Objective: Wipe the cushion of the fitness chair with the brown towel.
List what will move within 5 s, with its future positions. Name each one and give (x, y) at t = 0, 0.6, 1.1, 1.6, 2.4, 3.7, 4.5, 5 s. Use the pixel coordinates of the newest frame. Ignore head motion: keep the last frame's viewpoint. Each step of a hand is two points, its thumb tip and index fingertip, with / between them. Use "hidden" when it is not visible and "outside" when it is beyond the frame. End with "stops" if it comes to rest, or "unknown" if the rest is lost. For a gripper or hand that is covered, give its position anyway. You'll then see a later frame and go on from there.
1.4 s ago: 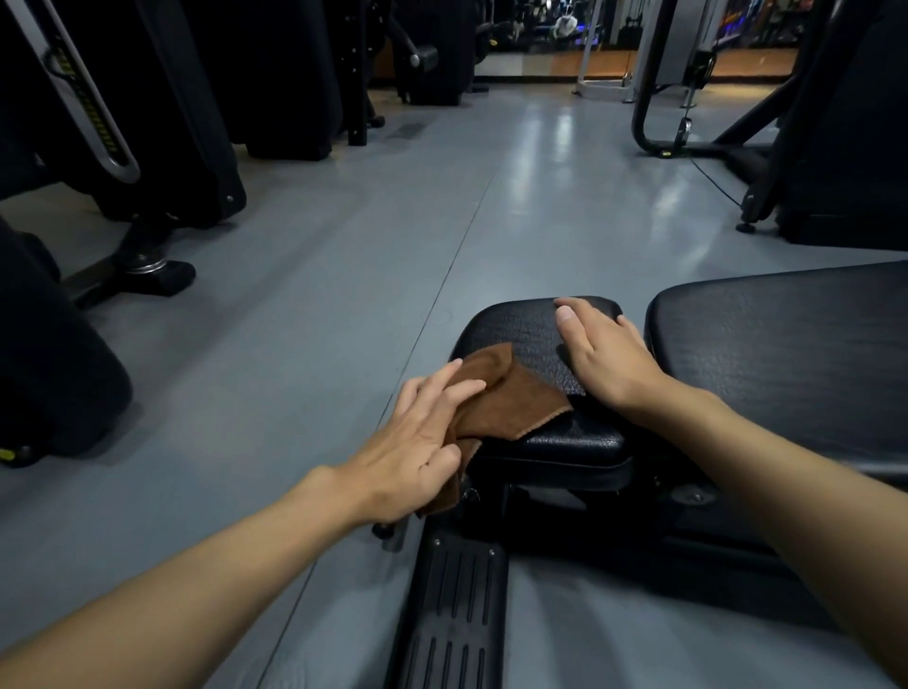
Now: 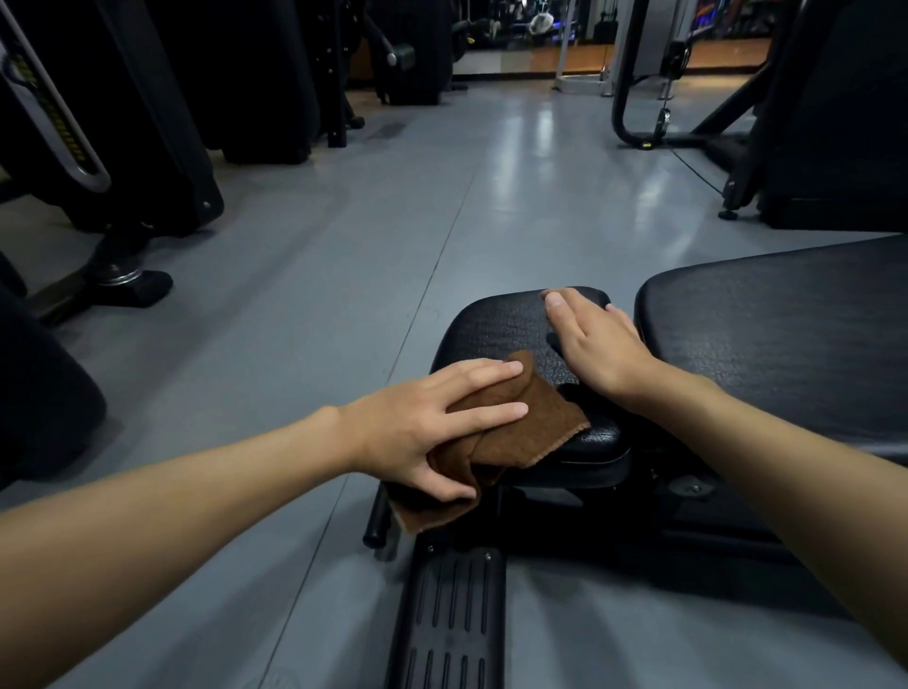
brown towel: (494, 433) (549, 453) (556, 448) (583, 450) (534, 451) (535, 331) hidden hidden
left hand: (485, 477)/(519, 393) (538, 501)/(585, 423) (537, 497)/(577, 410) (583, 488)/(618, 402) (563, 464)/(575, 387) (516, 266)/(509, 216) unknown
right hand: (554, 292)/(537, 312) (564, 282)/(530, 317) (567, 311)/(555, 297) (555, 311)/(549, 302) (564, 285)/(555, 299) (561, 249)/(614, 247) unknown

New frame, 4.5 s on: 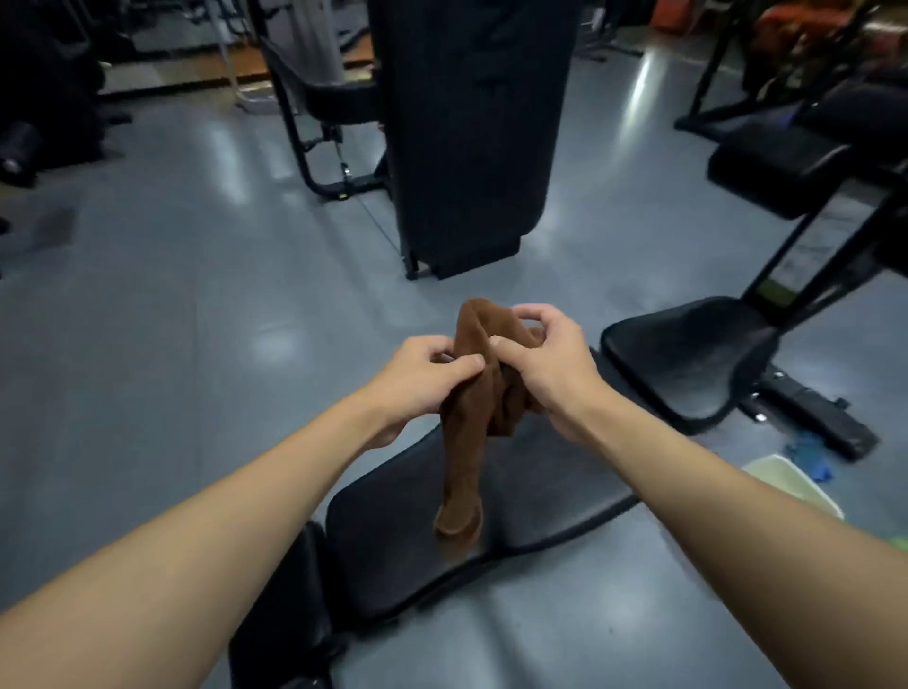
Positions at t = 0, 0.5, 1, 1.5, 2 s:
brown towel: (480, 391) (817, 164) (836, 44) (833, 97) (795, 153)
left hand: (480, 359)/(484, 368) (751, 159)/(761, 173) (806, 13)/outside (817, 57)/(834, 62) (794, 144)/(794, 126)
right hand: (488, 340)/(505, 311) (869, 87)/(890, 27) (860, 56)/(853, 26) (856, 81)/(857, 76) (817, 136)/(810, 130)

